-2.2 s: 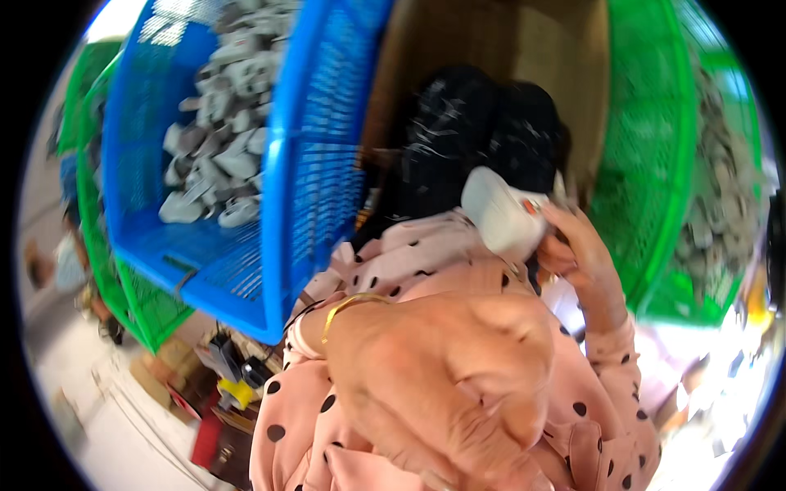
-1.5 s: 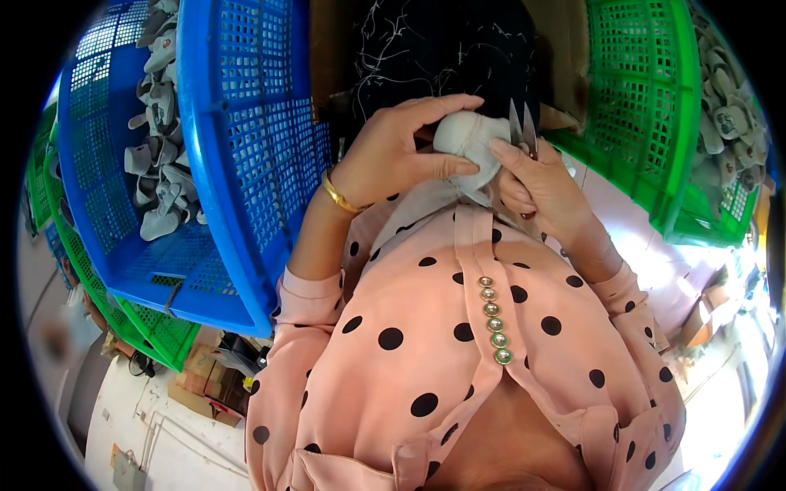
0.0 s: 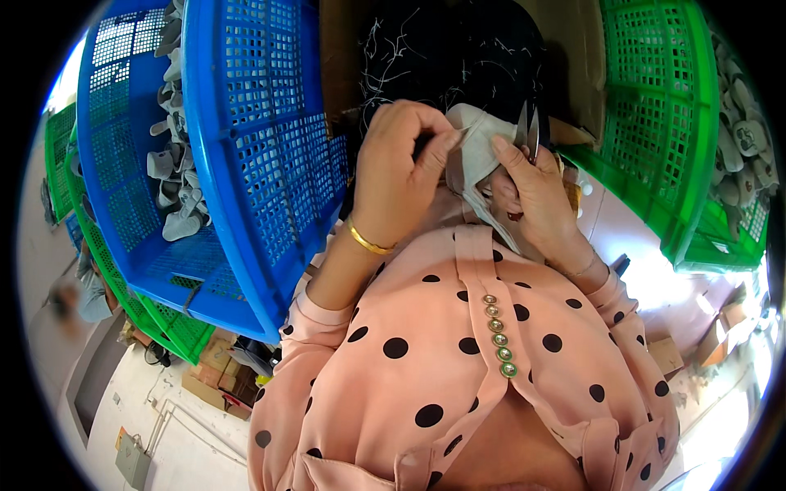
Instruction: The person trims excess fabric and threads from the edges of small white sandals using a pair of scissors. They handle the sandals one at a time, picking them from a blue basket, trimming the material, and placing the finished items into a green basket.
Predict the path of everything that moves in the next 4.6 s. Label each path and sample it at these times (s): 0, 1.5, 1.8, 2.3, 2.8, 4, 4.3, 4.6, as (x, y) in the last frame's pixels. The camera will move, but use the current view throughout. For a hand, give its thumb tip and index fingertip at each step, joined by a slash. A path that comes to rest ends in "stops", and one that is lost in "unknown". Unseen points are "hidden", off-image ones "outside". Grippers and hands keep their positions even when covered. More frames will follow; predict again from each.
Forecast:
small white sandal: (479, 150) (507, 160) (500, 161) (491, 170) (493, 170) (490, 169) (483, 172) (482, 172)
metal thread scissors: (529, 135) (533, 103) (525, 109) (525, 123) (524, 124) (515, 124) stops
left hand: (447, 141)/(440, 133) (476, 144)/(463, 144) (473, 142)/(475, 150) (464, 133)/(459, 120) (480, 153)/(473, 145) (477, 144)/(466, 141) (461, 172)/(464, 154) (454, 164)/(455, 156)
right hand: (495, 138)/(508, 169) (509, 130)/(524, 108) (501, 126)/(529, 122) (500, 133)/(525, 135) (497, 135)/(522, 132) (493, 135)/(517, 130) stops

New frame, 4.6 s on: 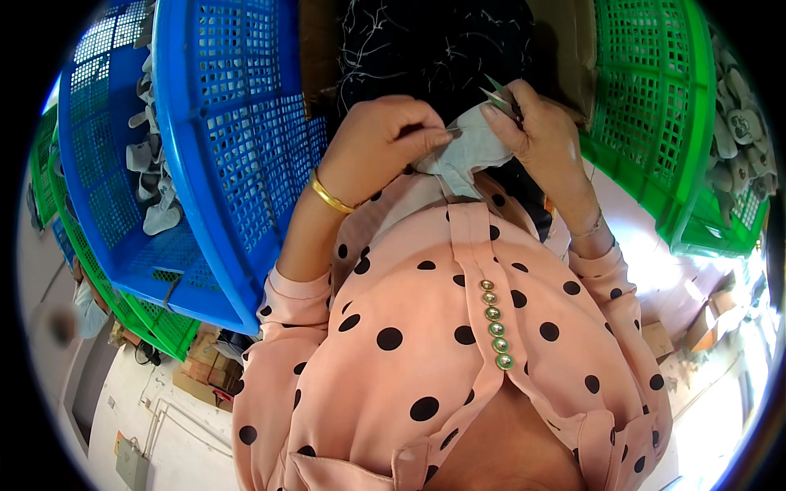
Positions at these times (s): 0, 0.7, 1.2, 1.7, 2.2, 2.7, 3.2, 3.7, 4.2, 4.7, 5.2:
small white sandal: (468, 147) (477, 155) (476, 158) (457, 157) (465, 161) (459, 162) (455, 164) (452, 162) (465, 160) (459, 165) (457, 165)
metal thread scissors: (504, 99) (514, 111) (505, 126) (495, 128) (475, 137) (467, 141) (460, 140) (458, 140) (476, 137) (456, 141) (452, 142)
left hand: (438, 139)/(440, 131) (478, 109)/(452, 137) (480, 105)/(459, 132) (407, 111)/(405, 86) (446, 165)/(445, 146) (424, 144)/(431, 141) (417, 140)/(426, 140) (394, 126)/(401, 126) (447, 153)/(443, 145) (438, 149)/(426, 142) (429, 141)/(418, 139)
right hand: (478, 112)/(505, 104) (492, 118)/(513, 112) (501, 142)/(535, 135) (494, 139)/(530, 137) (475, 152)/(510, 139) (467, 155)/(502, 136) (463, 152)/(496, 134) (462, 155)/(497, 140) (479, 151)/(514, 138) (466, 154)/(500, 149) (462, 153)/(492, 142)

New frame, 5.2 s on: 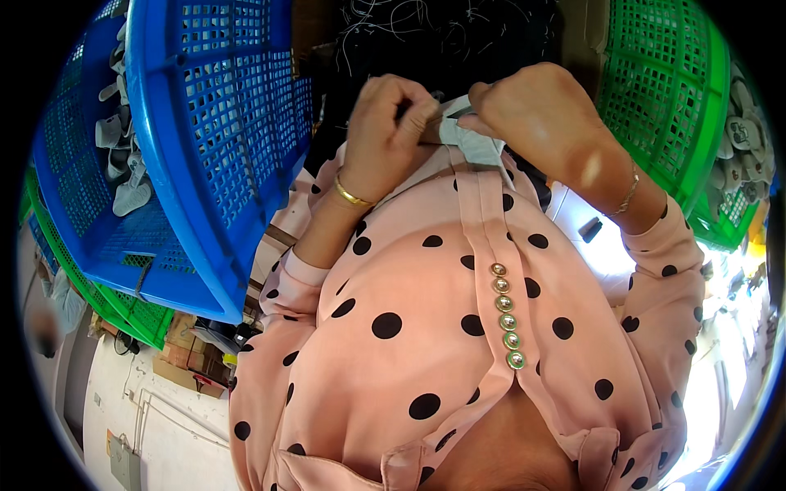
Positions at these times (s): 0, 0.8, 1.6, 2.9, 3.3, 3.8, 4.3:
small white sandal: (467, 135) (471, 138) (466, 125) (488, 122) (503, 116) (537, 100) (473, 132)
metal thread scissors: (462, 110) (466, 110) (507, 93) (528, 138) (529, 176) (614, 60) hidden
left hand: (437, 107)/(424, 104) (438, 123)/(438, 118) (377, 89)/(365, 80) (451, 127)/(457, 112) (464, 111)/(484, 93) (496, 115)/(487, 88) (448, 114)/(450, 82)
right hand: (474, 123)/(505, 115) (483, 119)/(511, 116) (499, 112)/(532, 95) (506, 156)/(548, 135) (513, 184)/(519, 167) (551, 48)/(565, 74) (486, 61)/(477, 79)

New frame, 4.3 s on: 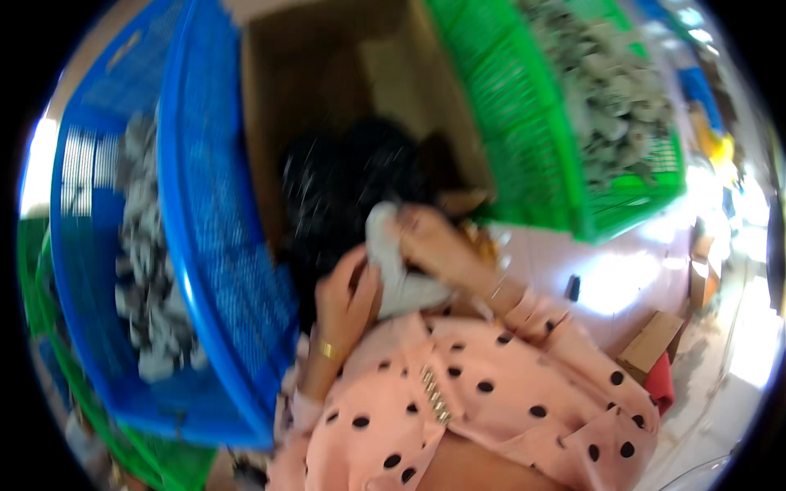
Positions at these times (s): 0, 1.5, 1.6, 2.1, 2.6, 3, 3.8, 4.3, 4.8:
small white sandal: (395, 273) (404, 265) (403, 266) (397, 268) (397, 270) (397, 273) (406, 259) (415, 253) (397, 245)
metal thread scissors: hidden (422, 230) (421, 234) (403, 245) (406, 245) (406, 248) (417, 205) (422, 213) (420, 201)
left hand: (375, 267)/(370, 246) (392, 264)/(389, 245) (392, 263)/(390, 245) (390, 262)/(393, 249) (389, 262)/(393, 250) (391, 265)/(395, 251) (382, 247)/(375, 236) (404, 245)/(401, 242) (422, 284)/(415, 276)
right hand: (385, 223)/(386, 236) (410, 248)/(438, 227) (411, 251)/(439, 230) (402, 255)/(431, 239) (403, 255)/(436, 244) (404, 258)/(435, 247) (402, 216)/(412, 236) (399, 218)/(419, 231) (399, 214)/(417, 231)

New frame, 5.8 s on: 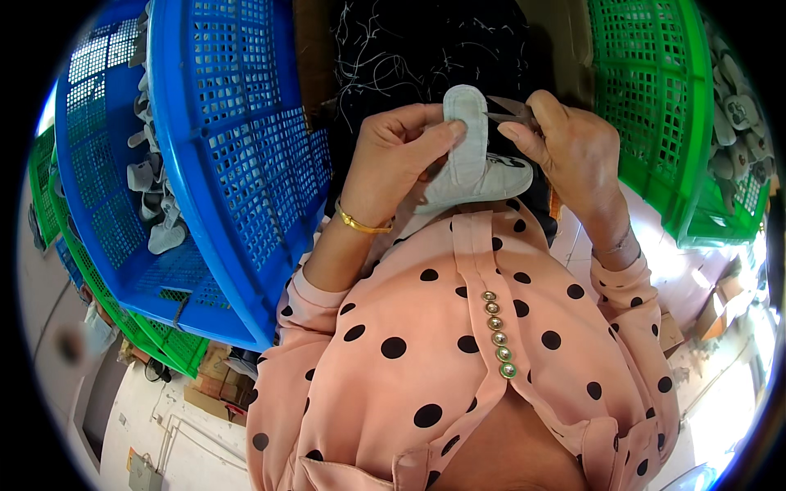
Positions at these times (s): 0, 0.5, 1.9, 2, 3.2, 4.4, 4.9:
small white sandal: (470, 162) (467, 168) (468, 177) (468, 180) (466, 163) (465, 166) (455, 167)
metal thread scissors: (513, 112) (510, 111) (481, 104) (482, 105) (492, 114) (533, 83) (488, 131)
left hand: (460, 128)/(465, 118) (450, 128)/(460, 110) (455, 140)/(469, 122) (456, 142)/(469, 125) (449, 122)/(454, 114) (440, 124)/(446, 126) (437, 122)/(443, 124)
right hand: (496, 130)/(542, 126) (488, 126)/(532, 127) (480, 115)/(492, 132) (515, 89)/(502, 130) (478, 129)/(527, 129) (510, 93)/(536, 92) (481, 146)/(527, 135)

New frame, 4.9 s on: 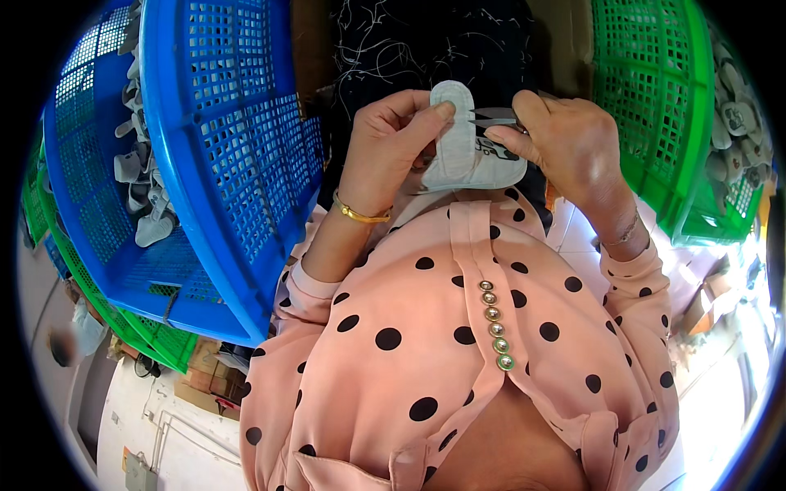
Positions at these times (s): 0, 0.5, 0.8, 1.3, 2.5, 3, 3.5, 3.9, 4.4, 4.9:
small white sandal: (464, 153) (467, 154) (469, 154) (465, 156) (486, 143) (481, 139) (465, 132) (463, 133) (470, 146) (462, 142)
metal thread scissors: (499, 119) (494, 119) (496, 117) (542, 56) (548, 83) (523, 84) (506, 76) (499, 78) (493, 81) (505, 94)
left hand: (449, 107)/(453, 110) (451, 112)/(453, 123) (452, 115)/(455, 122) (449, 125)/(459, 117) (484, 142)/(470, 119) (475, 97)/(474, 86) (458, 82)/(466, 81) (457, 84)/(463, 80) (473, 105)/(478, 104) (460, 94)/(467, 92)
right hand: (491, 134)/(538, 125) (493, 134)/(535, 131) (495, 128)/(533, 129) (513, 70)/(526, 60) (512, 92)/(500, 106) (495, 85)/(498, 99) (493, 92)/(540, 89) (486, 93)/(533, 89) (479, 94)/(514, 89) (503, 109)/(545, 108)

